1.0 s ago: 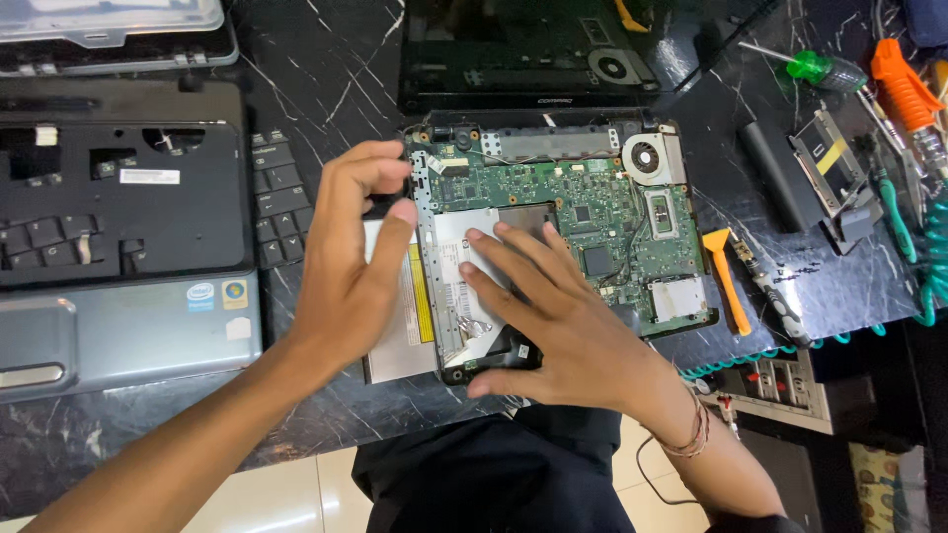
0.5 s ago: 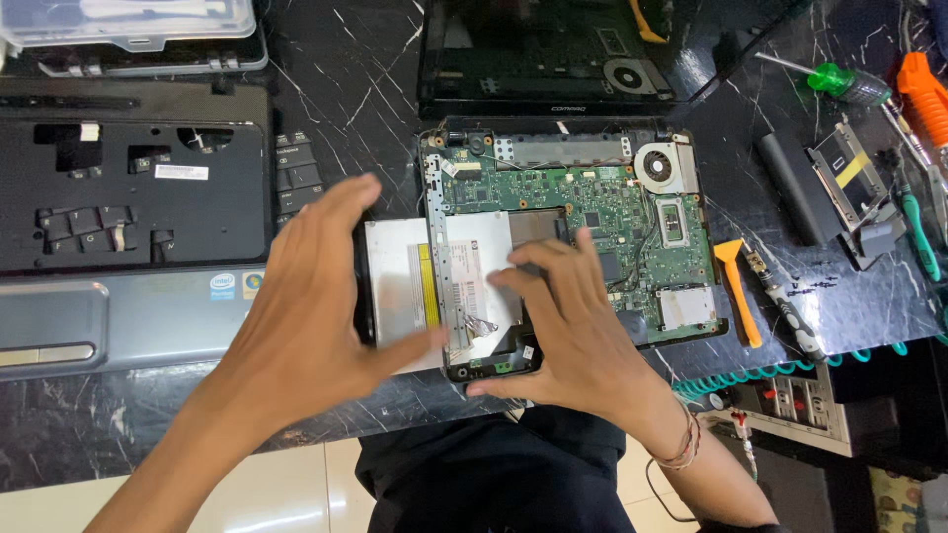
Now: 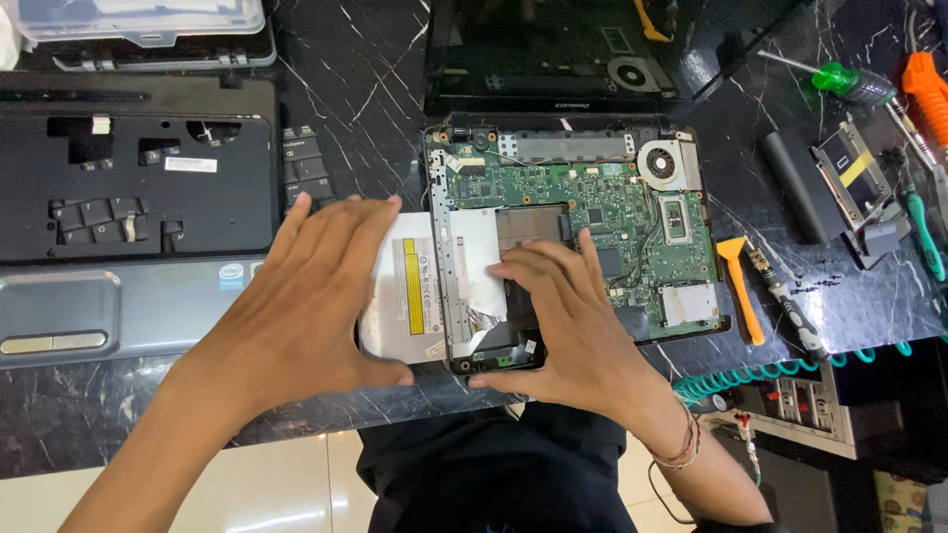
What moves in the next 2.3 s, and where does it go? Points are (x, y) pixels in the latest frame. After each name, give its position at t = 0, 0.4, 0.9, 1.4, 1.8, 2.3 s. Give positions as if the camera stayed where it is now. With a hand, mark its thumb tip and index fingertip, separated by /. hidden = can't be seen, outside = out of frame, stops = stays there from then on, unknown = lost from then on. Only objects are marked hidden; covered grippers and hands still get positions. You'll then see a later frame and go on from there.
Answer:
silver optical disc drive with yellow label: (424, 286) (398, 289) (347, 307) (387, 309) (473, 309) (564, 330)
left hand: (407, 390)/(396, 202) (383, 394)/(367, 202) (340, 416)/(298, 217) (398, 409)/(294, 245) (500, 447)/(356, 302) (622, 511)/(591, 371)
right hand: (471, 387)/(494, 273) (470, 383)/(484, 280) (474, 402)/(477, 295) (453, 363)/(462, 334) (550, 311)/(524, 275) (652, 333)/(612, 310)

